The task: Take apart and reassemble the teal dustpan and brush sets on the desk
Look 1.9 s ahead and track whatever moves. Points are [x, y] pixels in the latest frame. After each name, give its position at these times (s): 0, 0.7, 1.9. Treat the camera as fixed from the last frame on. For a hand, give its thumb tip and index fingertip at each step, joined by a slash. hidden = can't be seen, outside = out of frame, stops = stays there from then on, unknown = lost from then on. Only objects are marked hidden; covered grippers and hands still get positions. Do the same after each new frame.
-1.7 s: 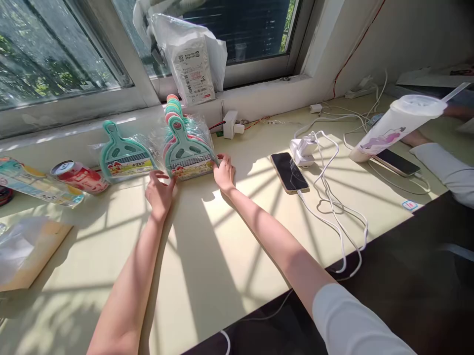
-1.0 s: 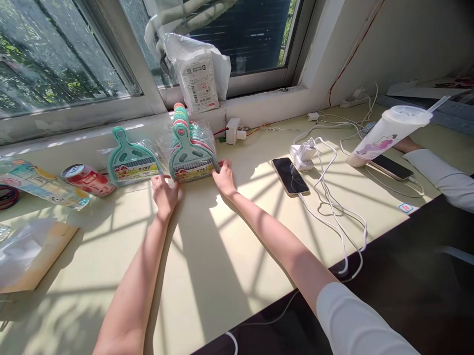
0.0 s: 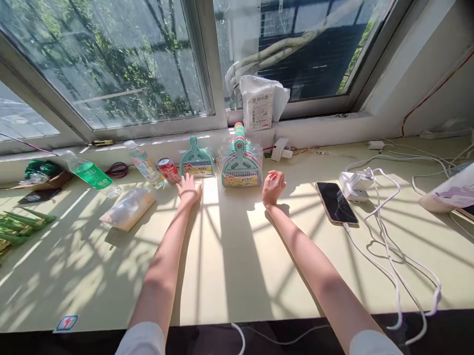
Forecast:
teal dustpan: [196, 160] [193, 157] [201, 224]
small teal hand brush: [196, 162] [193, 158] [202, 226]
yellow paper label card: [197, 170] [201, 168] [202, 241]
clear plastic wrapper: [197, 160] [193, 157] [202, 224]
left hand: [200, 183]/[194, 174] [201, 174]/[203, 162] [193, 224]/[189, 208]
right hand: [269, 176]/[267, 174] [273, 208]/[269, 208] [223, 227]/[220, 217]

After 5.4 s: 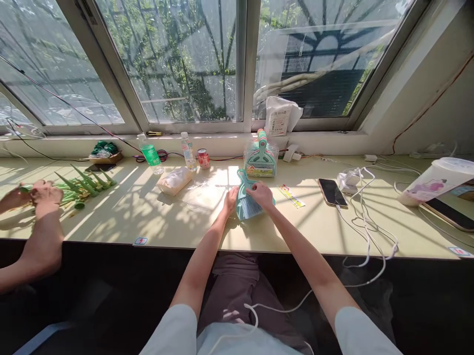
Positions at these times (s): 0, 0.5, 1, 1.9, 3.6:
teal dustpan: [247, 200] [248, 200] [251, 206] [261, 207] hidden
small teal hand brush: [249, 199] [288, 204] [293, 220] [262, 210] hidden
yellow paper label card: [293, 197] [293, 197] [293, 197] [293, 197] [286, 212]
left hand: [239, 187]/[242, 194] [233, 188]/[233, 195] [236, 193]/[234, 201] [249, 200]/[246, 206] unknown
right hand: [246, 190]/[249, 193] [280, 190]/[285, 195] [284, 208]/[287, 208] [253, 200]/[255, 202] [279, 217]/[277, 210]

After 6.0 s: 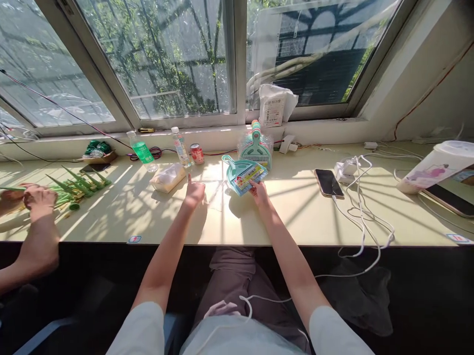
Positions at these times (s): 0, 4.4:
clear plastic wrapper: [204, 183] [243, 172]
left hand: [207, 181]/[202, 184] [237, 178]/[235, 173]

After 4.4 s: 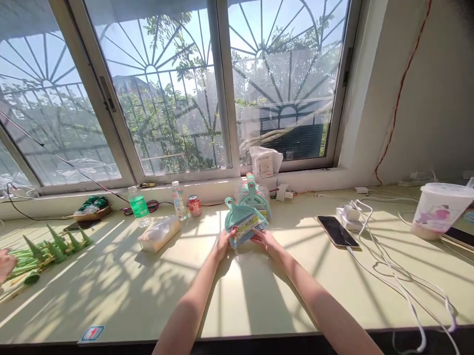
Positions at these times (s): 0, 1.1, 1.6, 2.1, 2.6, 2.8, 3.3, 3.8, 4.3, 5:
teal dustpan: [244, 220] [249, 227] [252, 215] [251, 218] [248, 223] [248, 228] [249, 227] [251, 219] [254, 202] [254, 206]
small teal hand brush: [244, 221] [249, 228] [252, 217] [251, 220] [248, 224] [248, 229] [249, 228] [251, 221] [254, 204] [254, 208]
yellow paper label card: [247, 228] [251, 235] [253, 227] [253, 231] [249, 233] [250, 235] [251, 235] [251, 232] [254, 212] [254, 218]
clear plastic wrapper: [244, 223] [249, 229] [252, 218] [251, 222] [248, 227] [248, 231] [250, 229] [251, 222] [254, 204] [254, 208]

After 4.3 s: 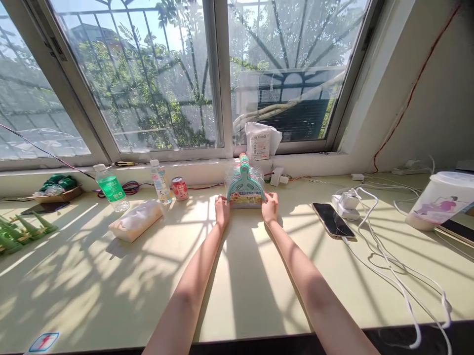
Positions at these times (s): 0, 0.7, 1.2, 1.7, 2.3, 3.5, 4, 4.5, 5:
teal dustpan: [245, 187] [245, 192] [245, 192] [234, 202] [236, 208] [242, 208] [275, 192] [283, 200] [292, 207]
small teal hand brush: [245, 189] [245, 194] [245, 194] [235, 204] [238, 209] [244, 209] [276, 194] [284, 202] [293, 209]
yellow paper label card: [245, 198] [245, 204] [245, 204] [237, 215] [243, 216] [251, 212] [281, 202] [288, 209] [295, 215]
clear plastic wrapper: [245, 189] [245, 194] [245, 194] [235, 205] [239, 213] [186, 212] stops
stack of packaged teal and pink dustpan sets: [245, 173] [245, 173] [245, 173] [245, 173] [245, 173] [245, 173] [247, 209] [247, 199] [247, 193]
left hand: [232, 200]/[227, 201] [228, 201]/[219, 201] [213, 209]/[213, 211] [225, 211]/[225, 205] [225, 212]/[233, 214] [231, 200]/[231, 197] [250, 231]/[243, 225] [230, 211]/[228, 209] unknown
right hand: [261, 200]/[261, 192] [268, 194]/[270, 193] [268, 204]/[267, 205] [256, 210]/[253, 207] [246, 210]/[252, 212] [253, 208]/[258, 206] [285, 199]/[287, 199] unknown

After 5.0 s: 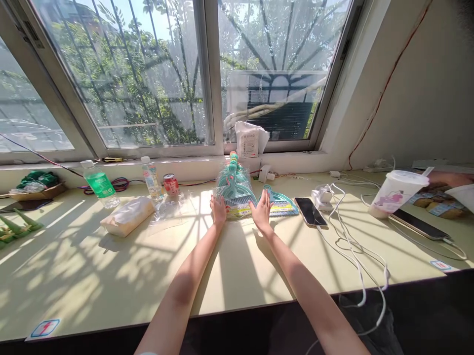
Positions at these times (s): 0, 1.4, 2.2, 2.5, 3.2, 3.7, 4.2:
teal dustpan: [278, 202] [278, 202] [273, 203] [263, 213] [264, 212] [280, 211] [277, 212]
small teal hand brush: [279, 204] [279, 204] [274, 205] [263, 214] [265, 214] [282, 214] [279, 215]
yellow paper label card: [281, 209] [281, 209] [277, 212] [271, 221] [272, 223] [297, 247] [297, 247]
stack of packaged teal and pink dustpan sets: [236, 189] [234, 176] [234, 182] [234, 182] [232, 188] [239, 183] [234, 177]
right hand: [253, 202]/[261, 192] [244, 188]/[254, 183] [260, 217]/[259, 215] [243, 219]/[245, 222] [249, 225]/[245, 228] [258, 220]/[257, 220] [259, 222]/[255, 223]

